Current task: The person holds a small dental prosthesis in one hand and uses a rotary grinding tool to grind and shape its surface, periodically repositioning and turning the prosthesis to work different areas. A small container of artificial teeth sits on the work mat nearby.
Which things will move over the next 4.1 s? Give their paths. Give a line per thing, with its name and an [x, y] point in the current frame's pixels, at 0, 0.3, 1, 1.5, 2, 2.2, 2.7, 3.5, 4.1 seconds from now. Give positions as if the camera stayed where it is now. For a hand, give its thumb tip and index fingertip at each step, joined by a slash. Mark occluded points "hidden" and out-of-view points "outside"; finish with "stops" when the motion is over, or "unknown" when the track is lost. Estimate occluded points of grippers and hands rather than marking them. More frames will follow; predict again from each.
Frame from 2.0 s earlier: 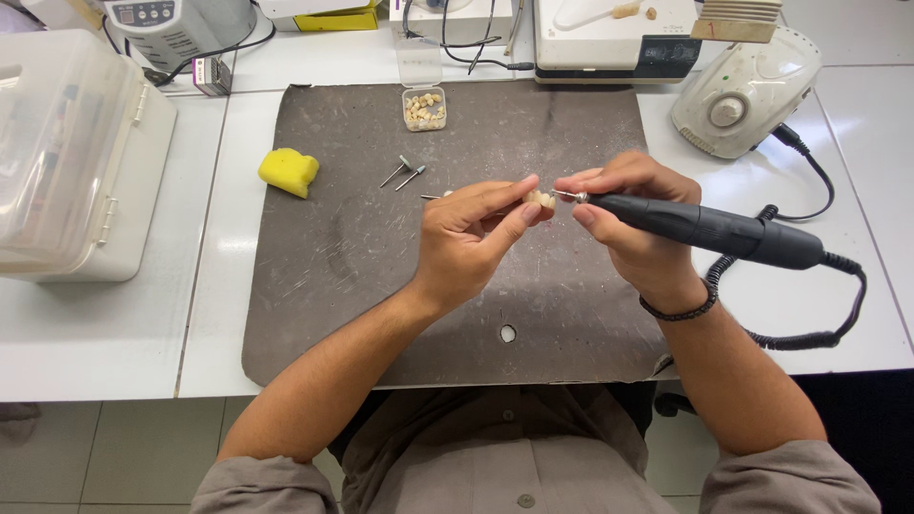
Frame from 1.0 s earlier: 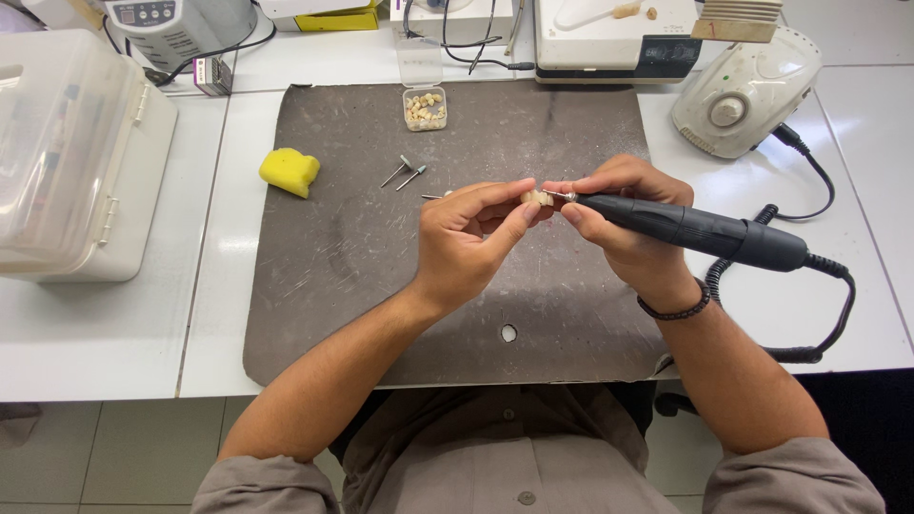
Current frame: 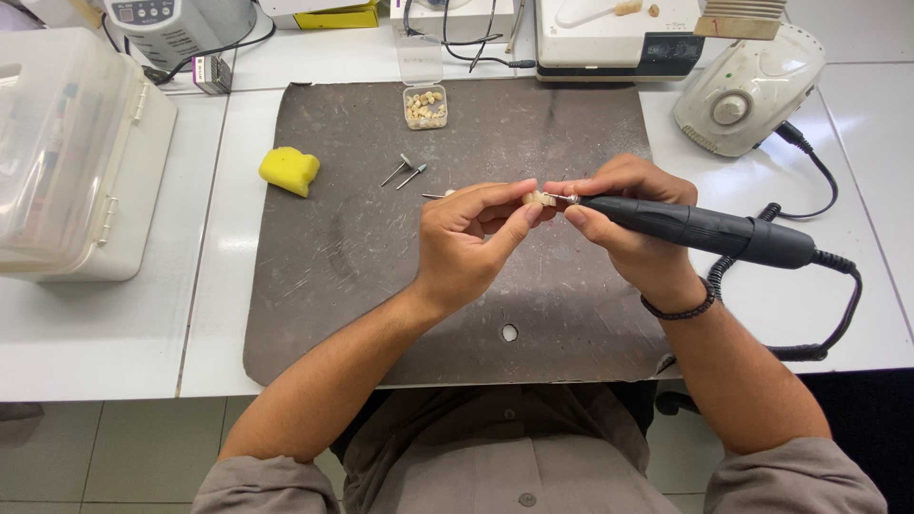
black corded rotary grinding handpiece: [695, 227] [694, 228] [692, 237] [691, 233] [694, 234] [694, 229] [730, 229] [650, 254] [708, 234]
right hand: [569, 209]/[578, 192] [568, 211]/[578, 193] [567, 214]/[576, 197] [566, 215]/[575, 198] [568, 213]/[577, 196] [570, 211]/[577, 195] [636, 158]/[618, 146] [554, 200]/[580, 160] [591, 188]/[585, 168]

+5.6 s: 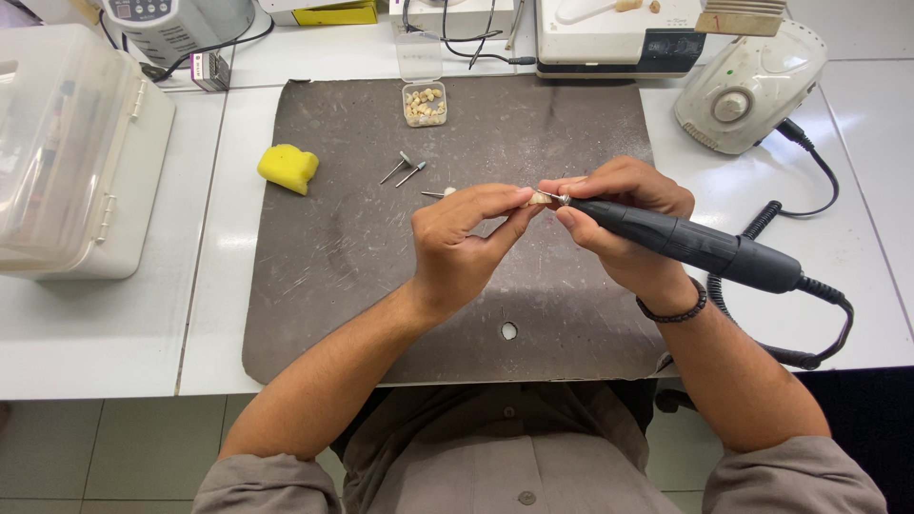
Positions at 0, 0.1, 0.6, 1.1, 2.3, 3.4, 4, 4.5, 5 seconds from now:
black corded rotary grinding handpiece: [684, 240] [681, 241] [686, 236] [689, 230] [691, 227] [658, 251] [663, 250] [670, 249] [659, 263]
right hand: [559, 211]/[573, 195] [558, 212]/[570, 196] [562, 210]/[572, 194] [564, 208]/[573, 192] [565, 215]/[572, 204] [552, 204]/[573, 160] [560, 204]/[582, 160] [568, 201]/[593, 157] [557, 214]/[584, 167]

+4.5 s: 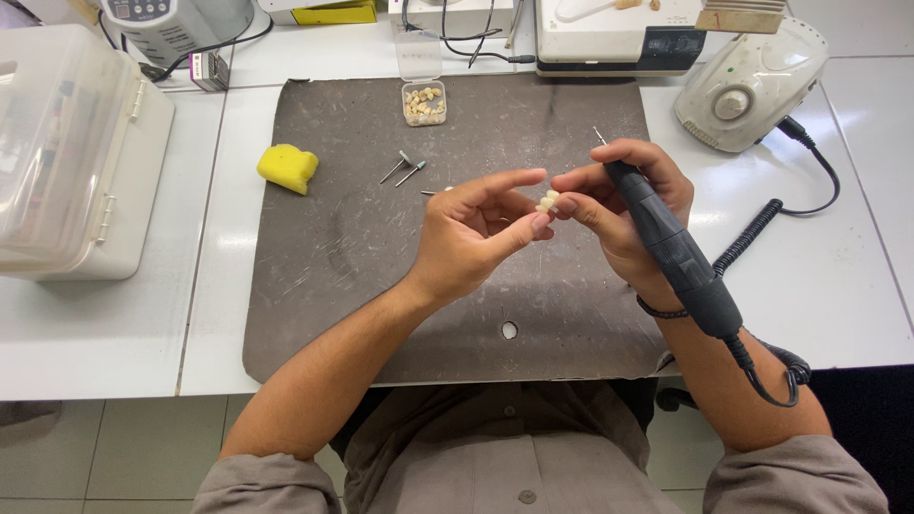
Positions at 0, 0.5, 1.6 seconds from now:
black corded rotary grinding handpiece: [671, 247] [660, 261] [704, 240]
left hand: [537, 222]/[544, 182] [520, 200]/[536, 182] [538, 217]/[534, 205]
right hand: [569, 200]/[594, 155] [557, 212]/[585, 165] [579, 210]/[590, 197]

